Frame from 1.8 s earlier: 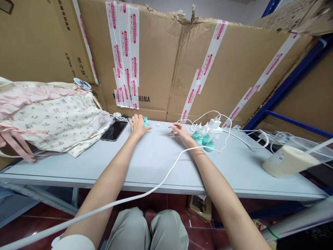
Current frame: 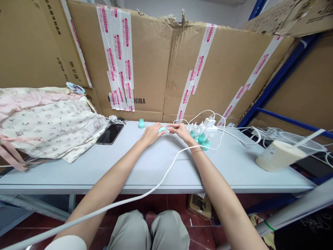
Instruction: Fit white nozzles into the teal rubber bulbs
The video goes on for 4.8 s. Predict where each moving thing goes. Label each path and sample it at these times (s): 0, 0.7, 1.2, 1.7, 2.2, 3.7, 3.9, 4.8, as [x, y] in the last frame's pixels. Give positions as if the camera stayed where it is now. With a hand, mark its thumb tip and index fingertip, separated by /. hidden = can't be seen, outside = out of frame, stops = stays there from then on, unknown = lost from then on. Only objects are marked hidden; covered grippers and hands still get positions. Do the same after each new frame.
teal rubber bulb: [161, 130] [162, 130] [161, 127] [163, 127] [161, 139] [168, 131] [168, 130] [201, 138]
white nozzle: [167, 129] [166, 130] [168, 124] [163, 119] [154, 131] [159, 129] [159, 128] [200, 130]
left hand: [166, 132]/[163, 130] [165, 134]/[161, 132] [167, 127]/[163, 127] [164, 124]/[164, 121] [142, 107]/[156, 115] [159, 127]/[157, 127] [159, 126]/[158, 126] [144, 115]/[146, 117]
right hand: [167, 128]/[166, 127] [165, 131]/[164, 131] [166, 124]/[167, 115] [161, 128]/[159, 126] [159, 140]/[159, 139] [162, 130]/[161, 129] [162, 129]/[161, 129] [189, 135]/[191, 131]

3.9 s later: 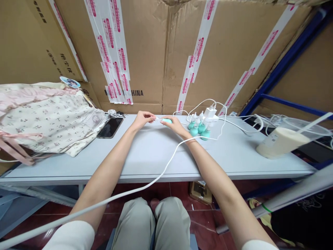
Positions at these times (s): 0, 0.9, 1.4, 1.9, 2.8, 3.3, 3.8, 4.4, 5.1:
teal rubber bulb: [166, 122] [200, 127] [203, 129] [203, 131] [205, 134] stops
white nozzle: [158, 119] [200, 119] [206, 120] [207, 122] [209, 126] stops
left hand: [157, 117]/[156, 118] [142, 107]/[144, 109] [137, 110]/[140, 112] [138, 110]/[142, 113] [135, 111]/[139, 112] [139, 110]/[142, 113] stops
right hand: [161, 121]/[159, 120] [188, 125]/[190, 121] [198, 128]/[203, 124] [200, 126]/[202, 124] [154, 122]/[152, 117] [150, 119]/[150, 119] [150, 119]/[150, 120] [153, 116]/[153, 118] [157, 118]/[157, 116]

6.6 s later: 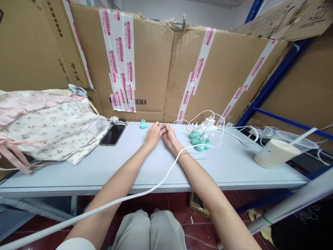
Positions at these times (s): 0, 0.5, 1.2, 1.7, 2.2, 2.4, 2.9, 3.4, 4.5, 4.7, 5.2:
white nozzle: [163, 128] [162, 127] [162, 124] [161, 123] [162, 124] [163, 125] [166, 124] [163, 126] [153, 128] stops
left hand: [164, 131]/[164, 129] [164, 129]/[164, 128] [164, 125]/[161, 124] [162, 124]/[159, 124] [165, 125]/[161, 125] [167, 125]/[162, 126] [168, 125]/[166, 126] [160, 123]/[159, 118] [135, 120]/[137, 118] [133, 121]/[136, 119] [134, 122]/[136, 120]
right hand: [166, 120]/[164, 126] [167, 121]/[165, 125] [164, 121]/[163, 121] [163, 121]/[163, 122] [163, 125]/[162, 122] [163, 125]/[163, 123] [164, 126]/[165, 123] [163, 124]/[162, 122] [152, 129]/[153, 130] [152, 129]/[153, 128] [150, 124]/[149, 121]

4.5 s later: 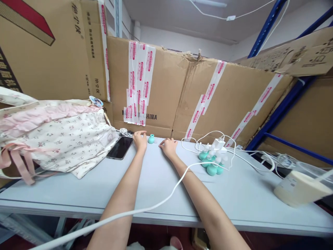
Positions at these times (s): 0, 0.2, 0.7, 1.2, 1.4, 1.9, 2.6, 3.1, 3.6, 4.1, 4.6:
white nozzle: [161, 144] [162, 144] [163, 143] [166, 141] [172, 151] [170, 149] [170, 149] [172, 149] stops
left hand: [145, 134]/[147, 133] [143, 135]/[145, 133] [143, 137]/[146, 134] [167, 141]/[167, 139] [172, 152]/[171, 151] [171, 145]/[173, 148] [172, 146]/[172, 148] [175, 148]/[173, 153] [175, 145]/[174, 150] stops
right hand: [160, 145]/[161, 146] [159, 145]/[160, 144] [159, 140]/[157, 137] [166, 143]/[164, 140] [171, 152]/[169, 148] [175, 144]/[173, 145] [172, 146]/[170, 146] [171, 148]/[171, 147] [173, 146]/[171, 144] [173, 146]/[171, 144] [172, 146]/[171, 140]

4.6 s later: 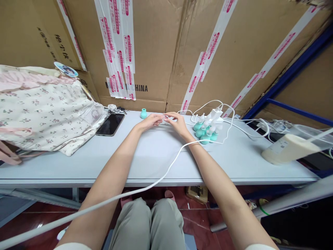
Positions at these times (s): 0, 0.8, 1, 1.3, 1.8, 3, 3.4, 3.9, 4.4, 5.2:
teal rubber bulb: [144, 114] [144, 114] [144, 114] [144, 114] [144, 114] [144, 114] [144, 114] [158, 115] [162, 119] [161, 124]
left hand: [165, 116]/[167, 120] [165, 116]/[163, 120] [166, 119]/[162, 116] [167, 117]/[165, 117] [169, 123]/[167, 124] [169, 121]/[167, 112] [150, 115]/[140, 105] [162, 116]/[163, 115] [166, 120]/[165, 119] [166, 126]/[162, 124]
right hand: [165, 118]/[164, 112] [167, 115]/[167, 115] [167, 116]/[168, 115] [170, 113]/[169, 112] [170, 121]/[170, 121] [168, 117]/[167, 118] [167, 116]/[166, 117] [169, 116]/[167, 115] [168, 118]/[168, 116] [166, 123]/[165, 123]

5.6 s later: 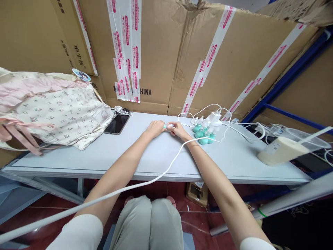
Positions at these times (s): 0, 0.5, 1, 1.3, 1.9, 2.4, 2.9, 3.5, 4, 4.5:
teal rubber bulb: [164, 126] [164, 123] [167, 122] [166, 124] [164, 127] [164, 129] [174, 120] [186, 124] [191, 130] [191, 129]
white nozzle: [169, 126] [170, 121] [171, 112] [169, 114] [161, 117] [159, 120] [175, 108] [188, 116] [194, 120] [194, 121]
left hand: [167, 129]/[163, 127] [170, 121]/[168, 124] [166, 112]/[169, 115] [164, 109]/[165, 109] [149, 101]/[160, 106] [150, 99]/[164, 106] [145, 102]/[156, 110] [152, 104]/[157, 113] [155, 105]/[159, 114] [159, 115]/[159, 118]
right hand: [166, 127]/[166, 126] [172, 119]/[171, 113] [167, 122]/[164, 122] [165, 124]/[166, 126] [162, 127]/[163, 127] [162, 127]/[162, 128] [174, 116]/[173, 113] [188, 120]/[190, 117] [190, 120]/[196, 117] [165, 127]/[164, 127]

